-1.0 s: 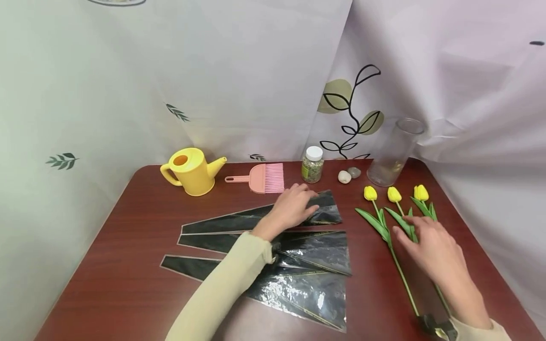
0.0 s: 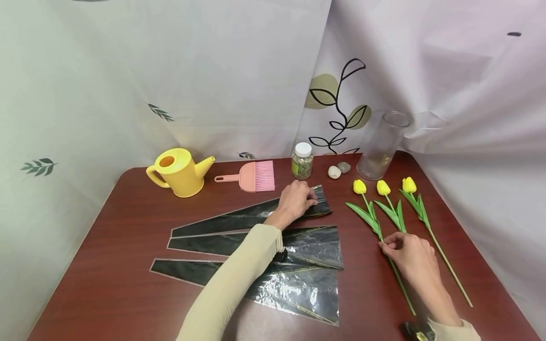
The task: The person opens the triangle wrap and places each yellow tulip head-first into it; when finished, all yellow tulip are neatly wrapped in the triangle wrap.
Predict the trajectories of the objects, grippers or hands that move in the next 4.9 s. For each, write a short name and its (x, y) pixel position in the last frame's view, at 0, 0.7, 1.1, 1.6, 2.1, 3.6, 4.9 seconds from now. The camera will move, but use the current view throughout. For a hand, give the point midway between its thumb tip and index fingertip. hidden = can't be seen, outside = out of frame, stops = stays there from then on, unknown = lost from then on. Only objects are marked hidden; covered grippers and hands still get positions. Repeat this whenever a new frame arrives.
yellow tulip: (381, 240) (383, 225) (385, 216) (375, 215) (391, 204) (331, 200) (328, 203)
right hand: (383, 246) (384, 229) (385, 220) (376, 220) (386, 205) (325, 201) (365, 201)

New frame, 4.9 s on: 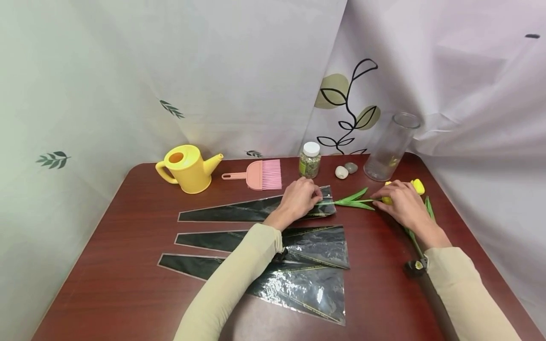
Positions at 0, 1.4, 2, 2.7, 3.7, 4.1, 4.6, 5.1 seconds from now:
yellow tulip: (335, 203) (300, 205) (300, 205) (300, 205) (282, 207) (276, 207) stops
left hand: (318, 199) (323, 200) (323, 199) (323, 200) (324, 199) (323, 199) (327, 206) (331, 246)
right hand: (373, 201) (335, 205) (340, 201) (360, 206) (341, 205) (336, 205) (377, 204) (414, 233)

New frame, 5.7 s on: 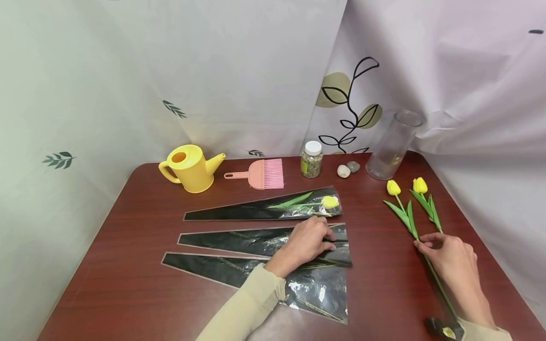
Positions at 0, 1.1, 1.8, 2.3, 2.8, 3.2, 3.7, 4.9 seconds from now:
yellow tulip: (418, 241) (416, 238) (437, 229) (406, 231) (361, 235) (354, 239) (353, 238) (318, 240)
left hand: (334, 248) (334, 243) (334, 241) (336, 238) stops
right hand: (420, 244) (416, 242) (430, 235) (396, 234) (354, 239) (357, 242) (395, 235) (355, 242)

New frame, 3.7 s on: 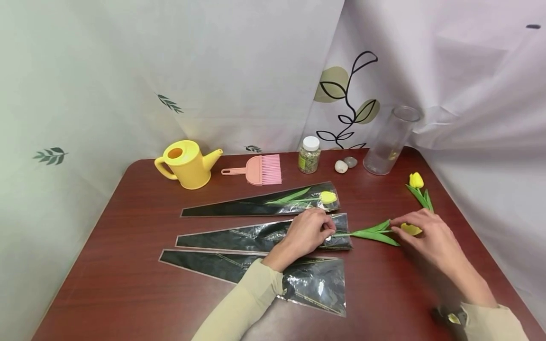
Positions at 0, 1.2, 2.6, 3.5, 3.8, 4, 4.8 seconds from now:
yellow tulip: (352, 234) (317, 236) (312, 237) (288, 240) stops
left hand: (334, 234) (336, 233) (336, 232) (337, 231) (337, 230) (337, 231) (331, 282)
right hand: (393, 230) (353, 238) (378, 235) (350, 236) (350, 235) (364, 227) (446, 237)

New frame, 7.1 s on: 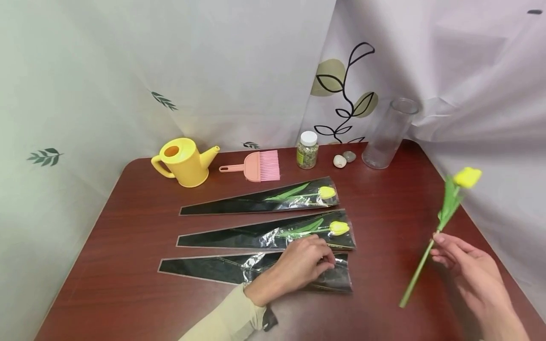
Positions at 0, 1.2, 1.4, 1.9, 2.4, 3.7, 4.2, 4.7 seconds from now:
yellow tulip: (438, 231) (389, 257) (364, 264) (350, 263) (351, 263) (315, 269) (312, 270) (310, 268)
right hand: (438, 240) (380, 263) (357, 269) (366, 273) (403, 261) (354, 269) (355, 269) (380, 273)

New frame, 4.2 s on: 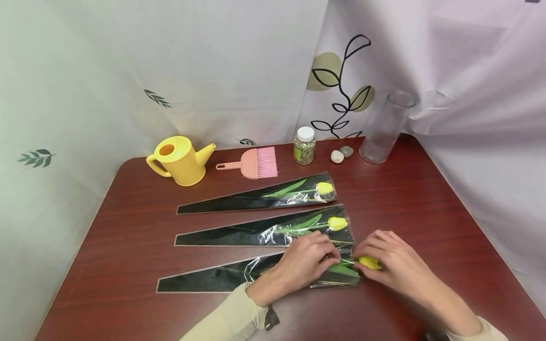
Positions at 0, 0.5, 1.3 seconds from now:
right hand: (354, 265) (379, 268) (370, 271)

